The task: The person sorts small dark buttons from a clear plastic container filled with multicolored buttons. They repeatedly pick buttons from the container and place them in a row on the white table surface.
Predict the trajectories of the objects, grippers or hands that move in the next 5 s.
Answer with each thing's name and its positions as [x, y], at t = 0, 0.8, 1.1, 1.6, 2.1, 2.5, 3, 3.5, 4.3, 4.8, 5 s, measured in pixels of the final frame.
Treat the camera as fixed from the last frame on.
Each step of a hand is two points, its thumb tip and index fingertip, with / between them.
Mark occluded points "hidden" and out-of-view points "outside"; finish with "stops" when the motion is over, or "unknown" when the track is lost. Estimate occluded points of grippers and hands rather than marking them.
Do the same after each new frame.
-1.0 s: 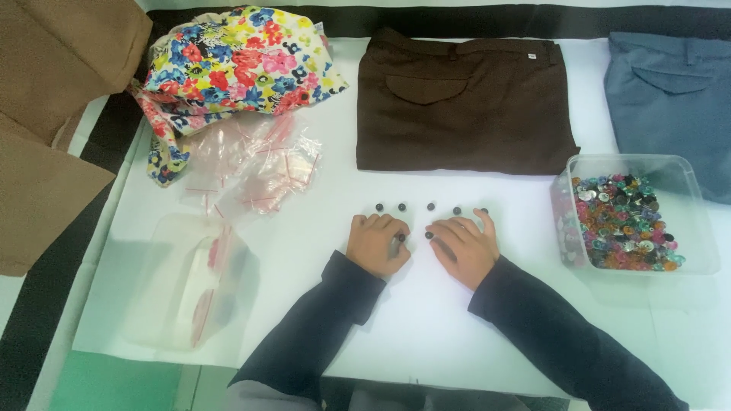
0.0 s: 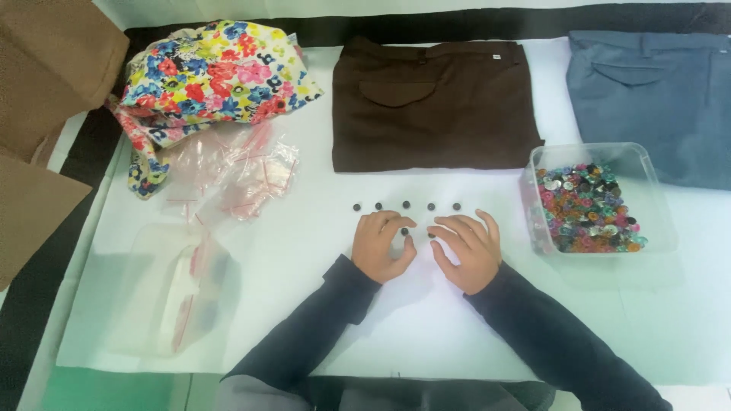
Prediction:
left hand: [408, 236]/[415, 226] [574, 224]/[569, 196] [575, 227]/[571, 188] [571, 214]/[559, 193] [587, 201]/[582, 185] [585, 195]/[592, 179] [587, 202]/[591, 178] [563, 220]/[570, 198] [563, 201]/[569, 194] [571, 203]/[584, 181] [608, 195]/[611, 178]
right hand: [430, 241]/[427, 229] [583, 216]/[594, 180] [574, 217]/[585, 177] [584, 209]/[587, 189] [597, 194]/[598, 186] [610, 197]/[611, 174] [620, 187]/[618, 173] [608, 190]/[585, 222] [578, 222]/[578, 211] [588, 205]/[593, 195] [604, 194]/[610, 187]

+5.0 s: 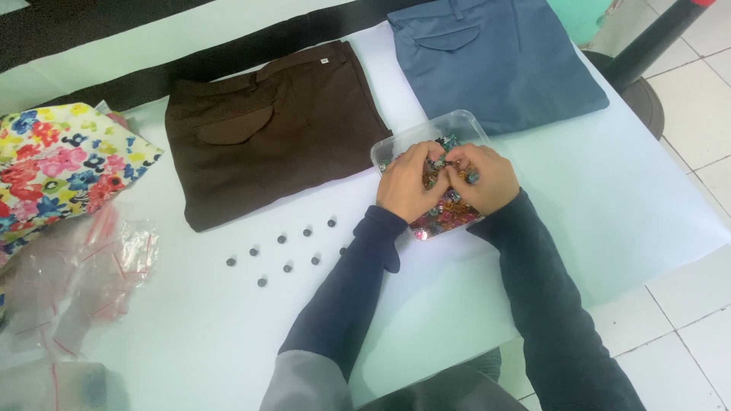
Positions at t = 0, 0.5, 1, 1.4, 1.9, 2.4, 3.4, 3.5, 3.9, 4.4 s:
small dark button: [441, 163] [378, 203] [239, 277] [230, 286] [231, 285] [236, 283] [234, 284] [234, 284] [228, 280] [228, 281]
small dark button: [262, 282] [262, 282] [262, 282] [258, 280] [262, 279] [263, 276] [249, 275] stops
left hand: [443, 172]/[439, 157] [386, 207]/[379, 198] [247, 281]/[245, 272] [237, 291]/[238, 284] [236, 290]/[237, 283] [241, 289]/[243, 278] [258, 283]/[250, 269] [250, 288]/[243, 272] [237, 284]/[238, 277] [244, 285]/[239, 272]
right hand: [449, 168]/[448, 161] [383, 207]/[385, 202] [273, 277]/[263, 269] [258, 291]/[259, 274] [261, 288]/[265, 272] [295, 270]/[293, 247] [291, 268]/[291, 248] [291, 267]/[289, 247] [315, 260]/[310, 246] [313, 257]/[312, 244]

